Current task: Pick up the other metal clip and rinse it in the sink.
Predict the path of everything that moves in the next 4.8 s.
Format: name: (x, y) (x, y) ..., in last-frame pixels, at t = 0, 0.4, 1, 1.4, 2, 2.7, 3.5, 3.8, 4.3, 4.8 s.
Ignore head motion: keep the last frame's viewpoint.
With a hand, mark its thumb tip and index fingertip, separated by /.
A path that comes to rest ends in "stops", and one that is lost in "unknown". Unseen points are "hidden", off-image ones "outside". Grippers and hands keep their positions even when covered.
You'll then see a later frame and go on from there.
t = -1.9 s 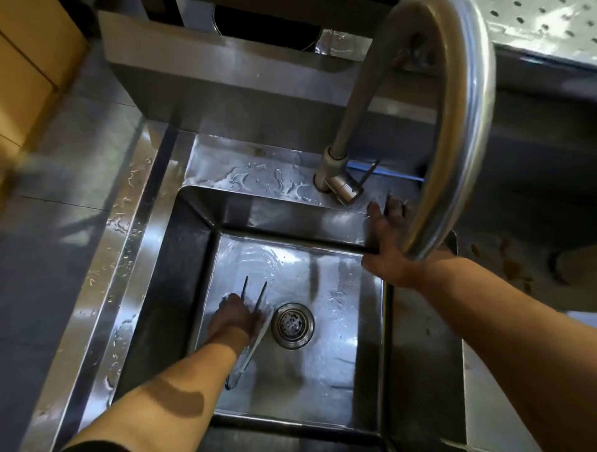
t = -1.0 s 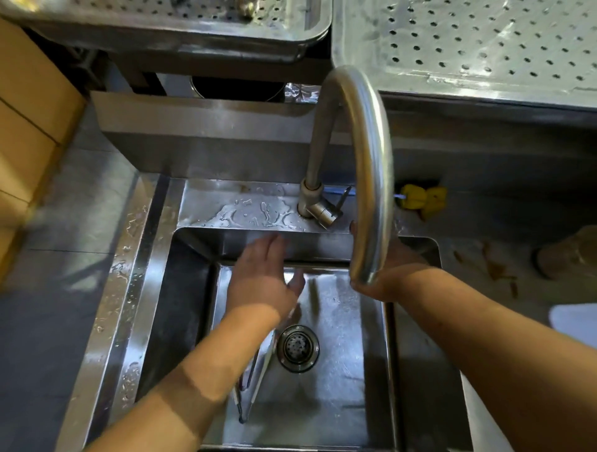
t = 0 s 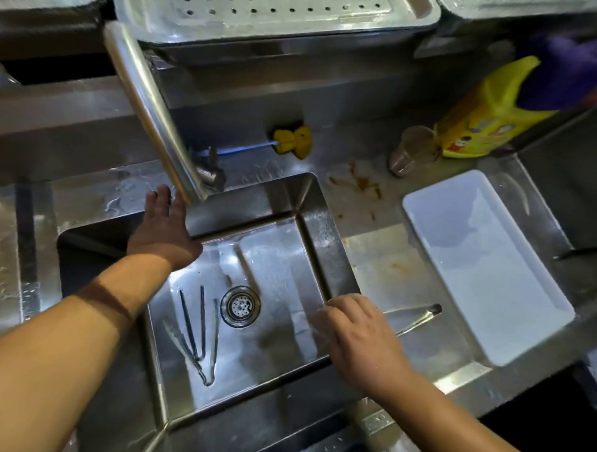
metal tongs: (410, 320) (397, 314) (384, 312) (253, 268) (200, 265) (192, 271) (195, 277) (198, 274) (208, 279) (215, 284)
metal faucet handle: (213, 166) (213, 166) (213, 166) (213, 166) (213, 166) (205, 170) (192, 169) (187, 172) stops
left hand: (197, 240)/(175, 188) (194, 241)/(177, 188) (191, 240)/(178, 187) (185, 220)/(175, 205) (199, 246)/(209, 247) (194, 250)/(204, 252) (198, 255)/(209, 260) (197, 241)/(214, 253) (203, 247)/(221, 265) (207, 251)/(229, 271)
right hand: (339, 336)/(329, 314) (374, 341)/(375, 304) (372, 329)/(367, 298) (246, 272)/(255, 265) (214, 186)/(227, 189) (204, 157)/(208, 174) (209, 158)/(207, 175) (212, 222)/(212, 226) (212, 258)/(203, 267) (222, 249)/(217, 266)

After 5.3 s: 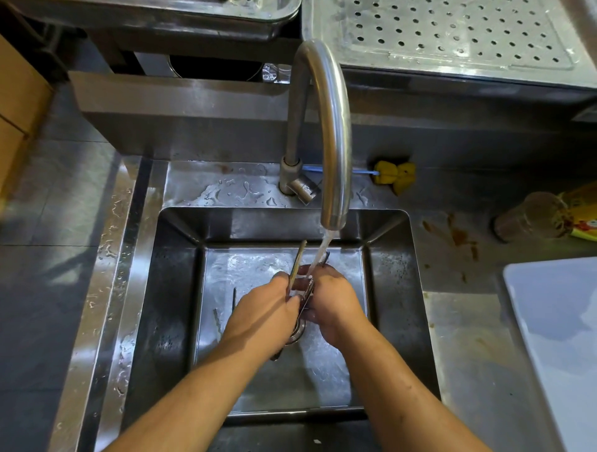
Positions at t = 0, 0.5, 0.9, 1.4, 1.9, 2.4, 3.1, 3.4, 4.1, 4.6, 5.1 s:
metal tongs: (298, 294) (306, 282) (301, 314) (300, 291) (323, 302) (319, 303) (325, 296) (316, 294) (319, 288) (319, 296) (312, 293)
left hand: (294, 289)/(287, 292) (304, 292)/(310, 284) (312, 297)/(307, 322) (294, 282)/(291, 282) (310, 282)/(308, 287) (305, 271)/(308, 285) (331, 264)/(334, 285) (329, 259)/(323, 280) (307, 280)/(310, 286) (314, 268)/(321, 289) (308, 251)/(316, 273)
right hand: (309, 272)/(295, 272) (302, 259)/(291, 275) (305, 254)/(298, 272) (306, 254)/(301, 263) (315, 286)/(309, 302) (326, 277)/(310, 314) (324, 270)/(310, 293) (315, 278)/(306, 299) (317, 289)/(315, 296) (322, 286)/(322, 284) (297, 302)/(316, 286)

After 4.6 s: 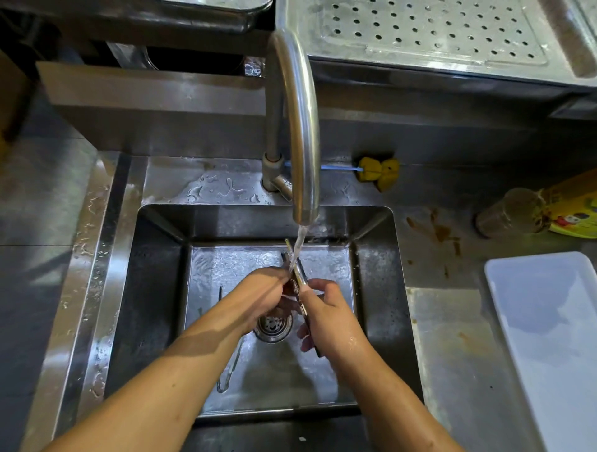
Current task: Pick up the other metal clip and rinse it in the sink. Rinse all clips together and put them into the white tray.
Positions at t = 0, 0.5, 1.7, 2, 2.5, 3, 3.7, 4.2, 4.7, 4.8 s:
metal tongs: (301, 294) (294, 291) (277, 283) (283, 287) (286, 299) (288, 312) (287, 295) (288, 299) (291, 289) (292, 290)
metal tongs: (221, 298) (221, 298) (221, 298) (221, 298) (221, 298) (221, 298) (225, 315) (229, 320) (248, 284) (264, 286)
white plastic tongs: (229, 362) (229, 362) (229, 362) (217, 336) (227, 307) (267, 275) (267, 264) (271, 272) (277, 283) (276, 285)
left hand: (297, 265)/(304, 287) (291, 248)/(299, 270) (238, 331)/(227, 327) (235, 335)/(235, 331) (241, 309)/(237, 317) (283, 285)/(279, 291) (231, 329)/(229, 325) (234, 333)/(225, 329) (261, 303)/(255, 283) (268, 306)/(270, 283)
right hand: (304, 283)/(304, 282) (278, 299)/(298, 284) (256, 250)/(256, 270) (264, 253)/(262, 273) (268, 269)/(266, 287) (279, 254)/(255, 288) (271, 248)/(267, 283) (269, 250)/(266, 287) (267, 254)/(274, 276) (269, 252)/(276, 272)

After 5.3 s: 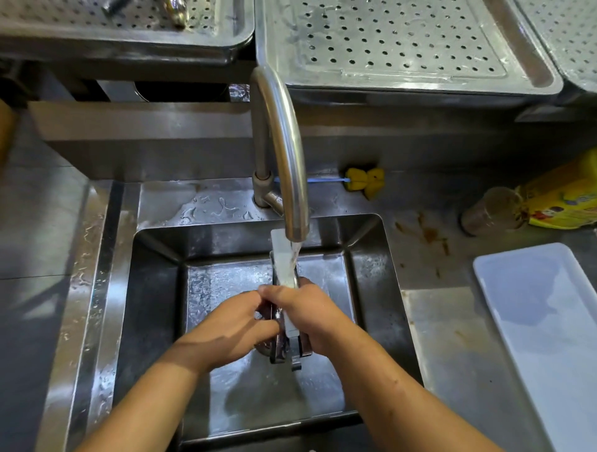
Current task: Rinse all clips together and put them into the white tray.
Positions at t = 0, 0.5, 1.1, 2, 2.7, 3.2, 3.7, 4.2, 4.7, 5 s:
white plastic tongs: (286, 294) (287, 296) (290, 294) (287, 281) (308, 295) (277, 277) (272, 301) (274, 311) (282, 301) (271, 313)
left hand: (278, 326)/(280, 321) (307, 267)/(293, 264) (307, 257)/(303, 265) (291, 246)/(296, 250) (314, 263)/(307, 267) (276, 296)/(258, 261) (261, 332)/(251, 319) (274, 345)/(279, 341) (289, 322)/(290, 323) (282, 338)/(295, 336)
right hand: (263, 286)/(273, 290) (271, 314)/(287, 279) (283, 318)/(288, 295) (270, 301)/(280, 285) (299, 314)/(299, 307) (296, 293)/(292, 286) (272, 312)/(276, 263) (261, 274)/(263, 284) (278, 257)/(269, 279) (274, 270)/(267, 280)

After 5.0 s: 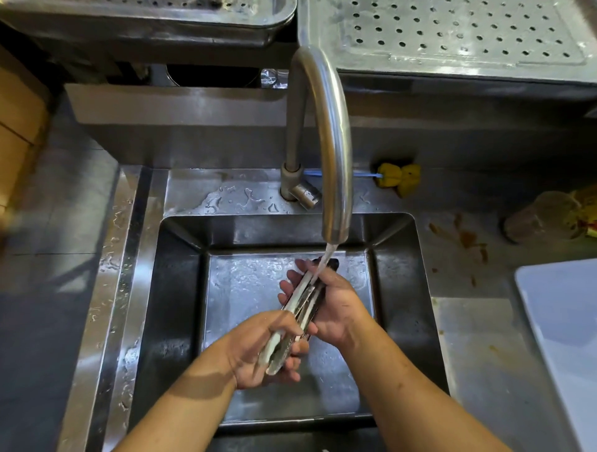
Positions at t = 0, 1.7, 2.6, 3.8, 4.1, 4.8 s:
white plastic tongs: (294, 312) (321, 263) (299, 289) (304, 268) (278, 303) (349, 335)
left hand: (305, 339)/(317, 338) (313, 298)/(319, 278) (290, 257)/(311, 264) (318, 282)/(311, 266) (295, 304)/(288, 298) (377, 349)/(359, 343)
right hand: (299, 267)/(291, 277) (300, 262)/(308, 257) (318, 263)/(309, 264) (326, 193)/(318, 193) (337, 266)/(331, 251) (351, 407)/(344, 384)

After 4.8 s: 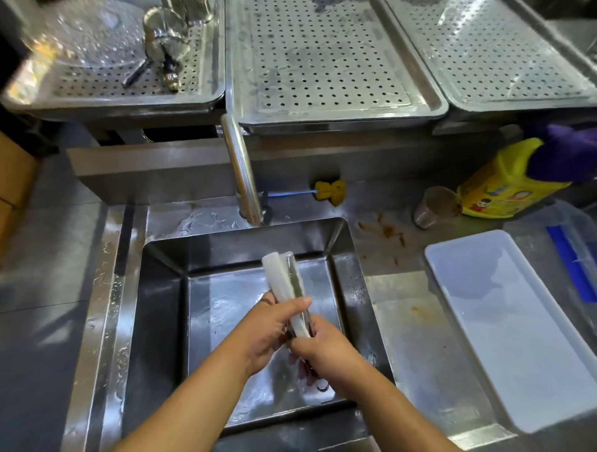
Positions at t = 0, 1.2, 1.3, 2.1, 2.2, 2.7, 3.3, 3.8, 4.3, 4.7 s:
metal tongs: hidden hidden hidden hidden hidden hidden hidden (427, 310) (434, 303) (448, 307)
white plastic tongs: (291, 303) (285, 327) (297, 326) (324, 326) (322, 324) (318, 316) (404, 298) (412, 304) (422, 304) (416, 306)
white rectangular tray: (511, 324) (511, 324) (511, 324) (443, 327) stops
left hand: (310, 307)/(302, 311) (305, 332)/(303, 330) (316, 333)/(312, 330) (345, 330)/(342, 329) (343, 328)/(339, 326) (340, 314)/(341, 319) (422, 294)/(407, 295) (406, 293)/(392, 305) (424, 314)/(410, 319) (429, 314)/(420, 322)
right hand: (294, 352)/(290, 340) (313, 355)/(321, 329) (370, 325)/(380, 302) (407, 337)/(403, 335) (402, 337)/(398, 336) (339, 344)/(337, 318) (401, 315)/(403, 311) (446, 316)/(446, 311) (441, 319)/(446, 327) (451, 321)/(454, 318)

